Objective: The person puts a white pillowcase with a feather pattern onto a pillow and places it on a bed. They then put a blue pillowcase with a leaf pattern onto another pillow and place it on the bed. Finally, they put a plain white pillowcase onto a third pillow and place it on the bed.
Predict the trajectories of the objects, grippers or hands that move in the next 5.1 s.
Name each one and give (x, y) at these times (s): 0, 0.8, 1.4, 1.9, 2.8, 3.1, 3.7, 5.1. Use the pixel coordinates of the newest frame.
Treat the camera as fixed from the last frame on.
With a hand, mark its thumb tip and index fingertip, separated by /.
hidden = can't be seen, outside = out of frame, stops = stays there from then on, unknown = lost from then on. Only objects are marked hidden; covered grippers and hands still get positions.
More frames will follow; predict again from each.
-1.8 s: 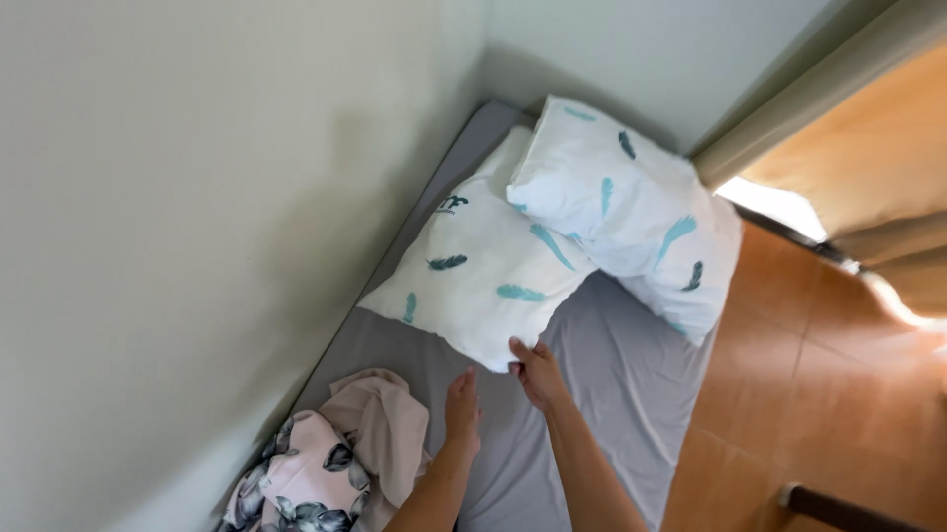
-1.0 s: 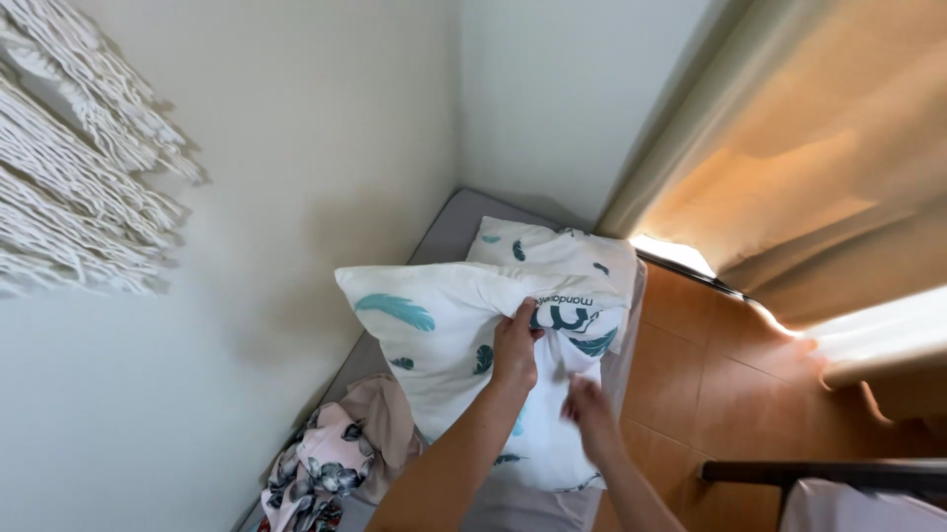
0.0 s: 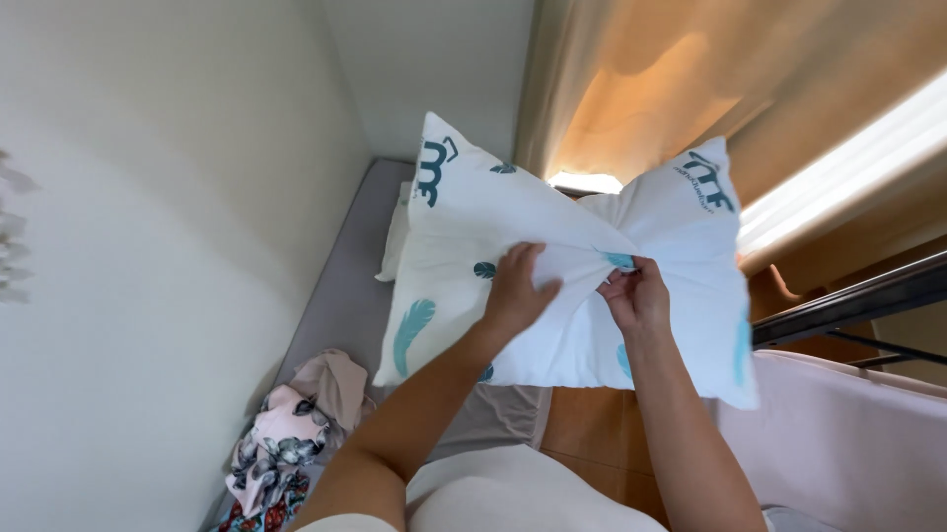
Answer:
feather-patterned pillow: (570, 273) (545, 257) (499, 253) (517, 208) (497, 195) (497, 195) (497, 195) hidden
left hand: (551, 267)/(540, 243) (577, 237)/(581, 232) (548, 210)/(555, 205) (480, 179)/(481, 179) (509, 176)/(513, 173) (539, 180)/(543, 177) (689, 253)/(703, 246) outside
right hand: (638, 257)/(622, 252) (646, 258)/(646, 258) (559, 246)/(561, 254) (559, 196)/(556, 201) (552, 193)/(551, 195) (561, 200)/(561, 200) (691, 289)/(703, 287) outside

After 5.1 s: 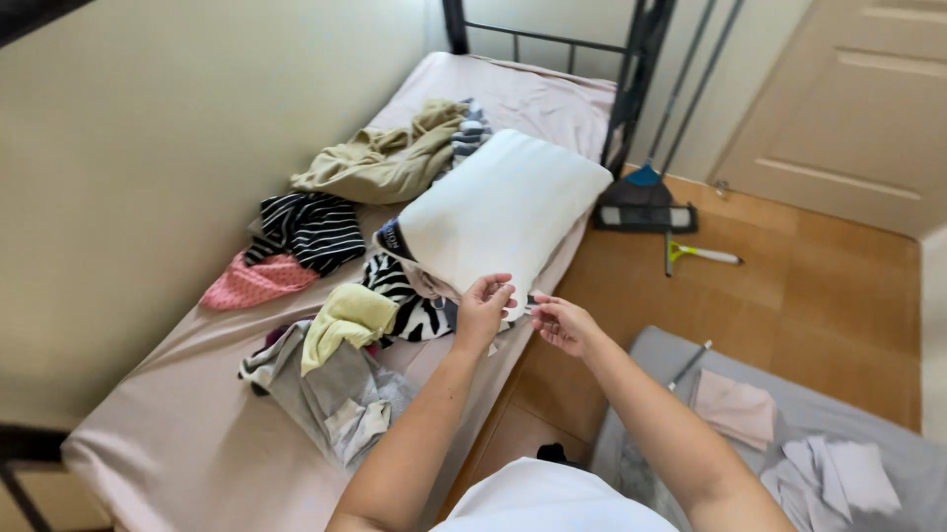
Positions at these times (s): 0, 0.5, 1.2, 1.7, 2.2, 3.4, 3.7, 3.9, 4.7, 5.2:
plain white pillow with dark corner band: (496, 210) (496, 210) (496, 210) (496, 210) (496, 210) (493, 207) (489, 215) (488, 218) (509, 189) (546, 171)
left hand: (510, 287)/(512, 279) (549, 248)/(549, 243) (569, 202)/(551, 188) (555, 180)/(530, 165) (547, 208)/(521, 197) (519, 189)/(504, 186) (496, 204)/(485, 208) (496, 206)/(487, 211) (543, 188)/(536, 190) (591, 147)/(577, 149)
right hand: (543, 305)/(537, 298) (585, 258)/(574, 259) (595, 193)/(584, 195) (573, 173)/(561, 175) (545, 179)/(535, 183) (545, 194)/(523, 189) (544, 193)/(522, 189) (544, 193)/(522, 188) (518, 187)/(531, 189) (562, 142)/(577, 145)

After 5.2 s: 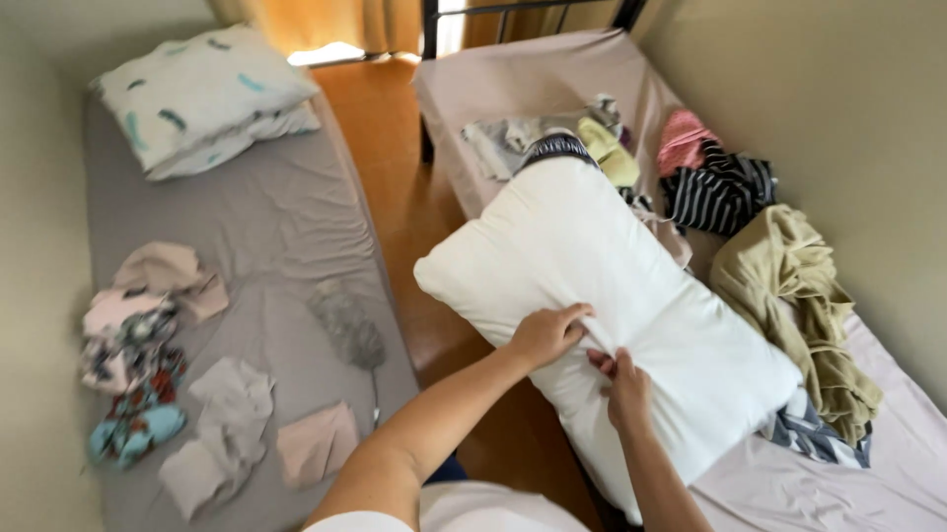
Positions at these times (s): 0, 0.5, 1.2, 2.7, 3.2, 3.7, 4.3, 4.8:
plain white pillow with dark corner band: (599, 318) (473, 316) (243, 169) outside outside outside (163, 2) (168, 13)
left hand: (583, 331)/(590, 314) (487, 307)/(483, 310) (290, 200)/(291, 200) outside (158, 12)/outside (183, 39)/(162, 22) (195, 66)/(173, 54) (196, 66)/(175, 58)
right hand: (623, 351)/(609, 372) (535, 309)/(529, 339) (349, 199)/(348, 218) outside outside/(167, 6) (177, 16)/(176, 31) (249, 31)/(280, 52) (260, 46)/(284, 53)

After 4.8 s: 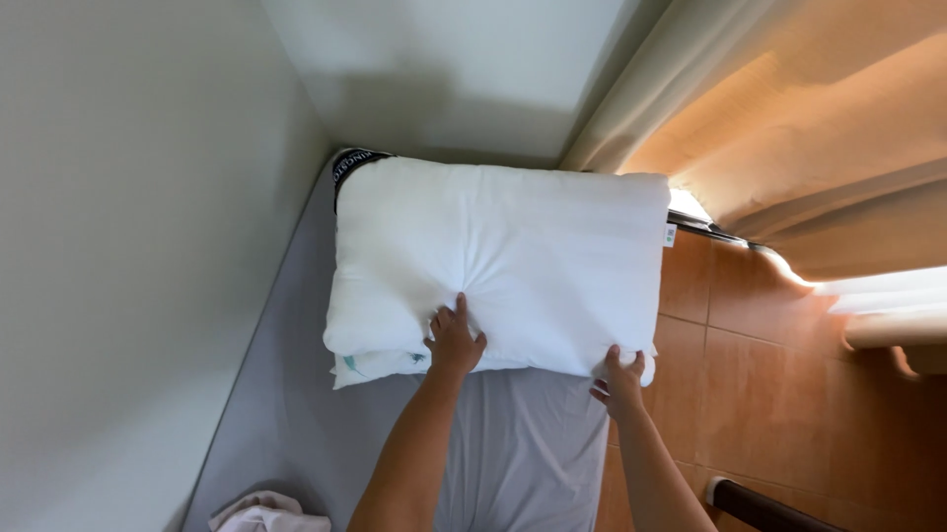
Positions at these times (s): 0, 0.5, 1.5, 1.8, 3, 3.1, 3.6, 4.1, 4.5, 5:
plain white pillow with dark corner band: (496, 269) (495, 278) (417, 397) stops
left hand: (483, 336)/(459, 295) (490, 354)/(467, 313) outside outside outside outside outside outside outside outside
right hand: (611, 346)/(641, 352) (572, 369)/(594, 345) outside outside outside outside outside outside outside outside

